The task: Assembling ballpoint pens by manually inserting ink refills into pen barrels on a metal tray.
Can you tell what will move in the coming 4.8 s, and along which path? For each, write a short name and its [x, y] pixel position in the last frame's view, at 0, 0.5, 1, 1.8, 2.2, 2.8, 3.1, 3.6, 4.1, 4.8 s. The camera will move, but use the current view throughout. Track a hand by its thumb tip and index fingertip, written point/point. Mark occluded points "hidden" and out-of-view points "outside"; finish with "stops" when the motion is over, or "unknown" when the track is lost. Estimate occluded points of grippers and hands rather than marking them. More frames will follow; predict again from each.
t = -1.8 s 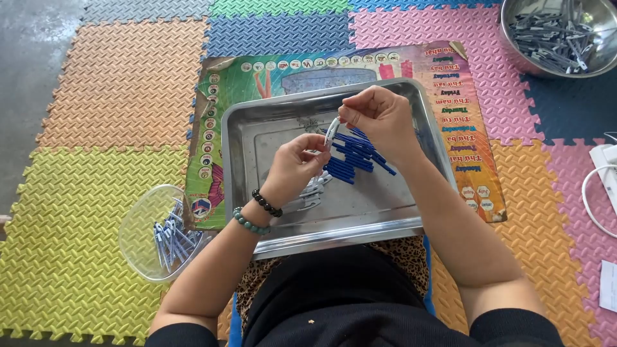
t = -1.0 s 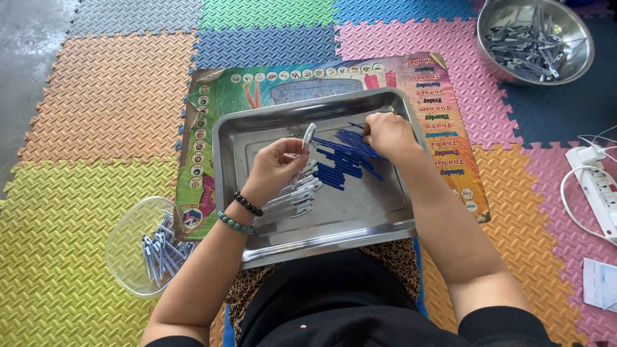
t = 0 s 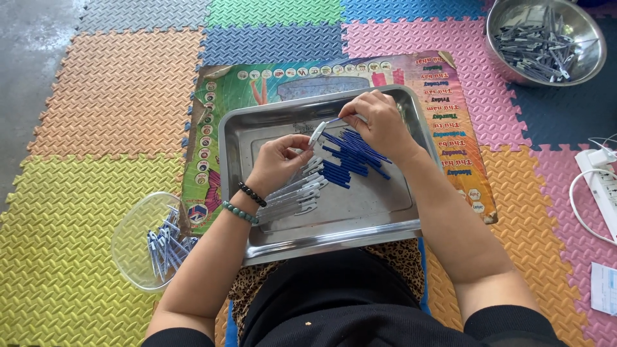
clear pen barrel with white clip: [314, 138] [321, 143] [320, 143] [325, 144] [307, 136] [311, 138] [320, 142] [320, 141] stops
right hand: [341, 119]/[341, 116] [337, 127]/[337, 122] [339, 122]/[340, 121] [345, 114]/[319, 91] [366, 158]/[370, 152] [348, 114]/[345, 112] [339, 119]/[341, 120] [340, 119]/[341, 119] [343, 111]/[347, 108] [340, 119]/[335, 120]

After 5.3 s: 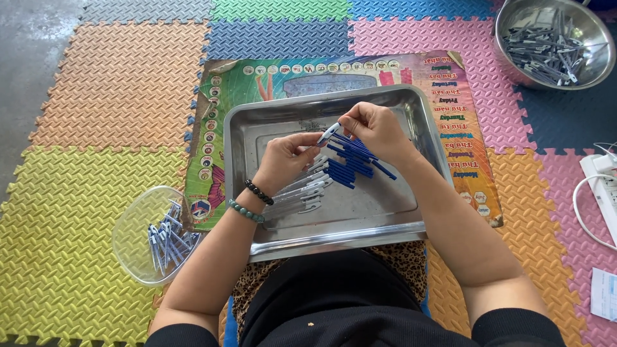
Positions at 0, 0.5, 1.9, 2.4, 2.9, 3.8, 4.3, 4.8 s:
thin blue ink refill: hidden hidden hidden hidden [406, 133] [372, 122] [352, 119] [350, 120]
left hand: [316, 150]/[319, 135] [314, 146]/[317, 130] [296, 153]/[295, 147] [323, 136]/[324, 123] [322, 143]/[326, 131] stops
right hand: [342, 118]/[342, 126] [344, 113]/[337, 116] [345, 122]/[343, 116] [343, 111]/[345, 107] [338, 122]/[336, 120] [374, 139]/[374, 138] [359, 121]/[357, 118] [357, 115]/[357, 112]

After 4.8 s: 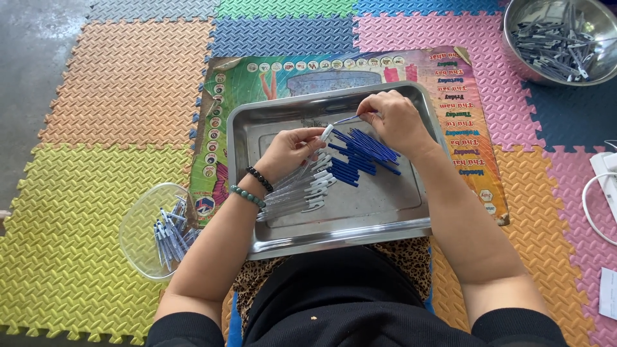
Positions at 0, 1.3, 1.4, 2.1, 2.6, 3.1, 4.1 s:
short blue pen plunger: hidden hidden [334, 128] [341, 123] [343, 117] [342, 117] [337, 126]
left hand: [320, 141]/[324, 130] [314, 129]/[313, 103] [314, 130]/[317, 112] [320, 141]/[326, 128] [323, 139]/[328, 127] [321, 137]/[326, 126] [322, 142]/[326, 132]
right hand: [360, 114]/[360, 111] [337, 149]/[340, 146] [339, 135]/[344, 131] [344, 117]/[341, 116] [351, 104]/[351, 101] [346, 112]/[346, 110] [347, 116]/[345, 116]

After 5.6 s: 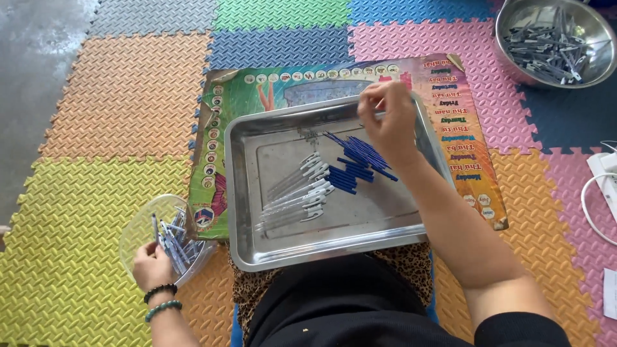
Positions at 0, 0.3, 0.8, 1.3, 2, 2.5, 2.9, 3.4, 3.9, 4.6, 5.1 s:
left hand: [158, 247]/[156, 244] [172, 168]/[159, 151] [289, 173]/[292, 168] [319, 157]/[320, 134] [318, 159]/[323, 137] [318, 160]/[324, 139] [318, 161]/[325, 140] [312, 157]/[314, 137] [309, 157]/[311, 137] [314, 159]/[322, 141] [311, 159]/[316, 143]
right hand: [363, 100]/[367, 97] [336, 142]/[330, 135] [338, 137]/[339, 131] [342, 121]/[342, 118] [340, 124]/[339, 122] [338, 130]/[335, 121] [340, 129]/[332, 118] [348, 140]/[349, 136] [355, 128]/[355, 125] [349, 121]/[348, 120] [424, 86]/[411, 82]

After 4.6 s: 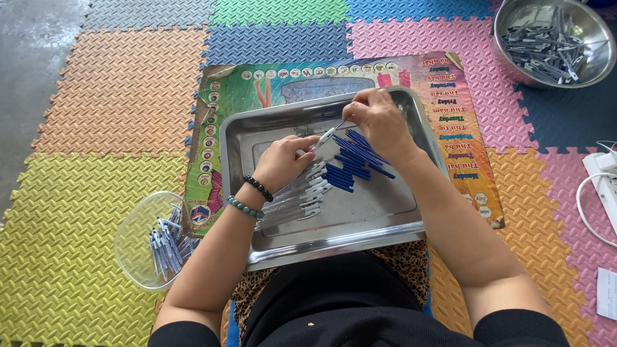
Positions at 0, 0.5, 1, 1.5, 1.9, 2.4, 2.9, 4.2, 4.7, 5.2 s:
clear pen barrel with white clip: [321, 142] [312, 141] [309, 136] [309, 137] [309, 137] [310, 138] [313, 131] [317, 140] stops
short blue pen plunger: hidden hidden hidden hidden hidden [395, 113] [354, 92] [347, 120] stops
left hand: [310, 156]/[319, 138] [308, 156]/[313, 140] [306, 157]/[307, 142] [305, 156]/[306, 144] [306, 156]/[307, 143] [307, 157]/[307, 142] [312, 148]/[315, 130] [311, 157]/[315, 140] stops
right hand: [346, 118]/[345, 117] [422, 82]/[408, 78] [360, 150]/[360, 137] [379, 171]/[384, 162] [383, 171]/[386, 167] [397, 125]/[404, 89] [357, 103]/[354, 84] [347, 129]/[341, 112] stops

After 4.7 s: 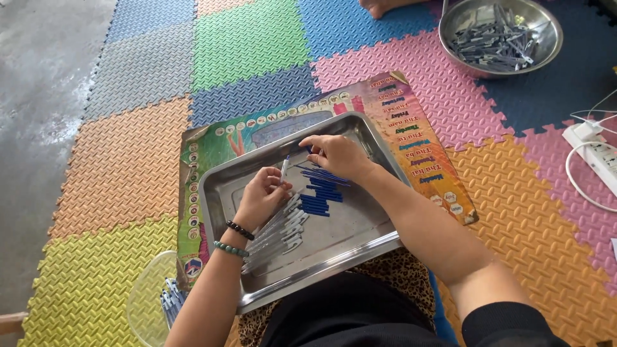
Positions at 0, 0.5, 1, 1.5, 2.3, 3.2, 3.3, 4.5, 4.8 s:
short blue pen plunger: [309, 148] [311, 149] [313, 138] [309, 134] [305, 145] [305, 150] [304, 150] [302, 160] [300, 157]
left hand: [283, 189]/[282, 175] [287, 189]/[285, 174] [290, 189]/[290, 173] [293, 188]/[294, 169] [287, 181]/[288, 168] [282, 176]/[284, 165] [282, 176]/[285, 166] [282, 180]/[284, 170] [281, 181]/[284, 172]
right hand: [311, 157]/[302, 144] [312, 159]/[304, 144] [308, 144]/[306, 131] [303, 138]/[307, 126] [310, 137]/[305, 134] [309, 139]/[312, 146] [308, 141]/[311, 147] [300, 154]/[309, 167] [301, 152]/[316, 171]

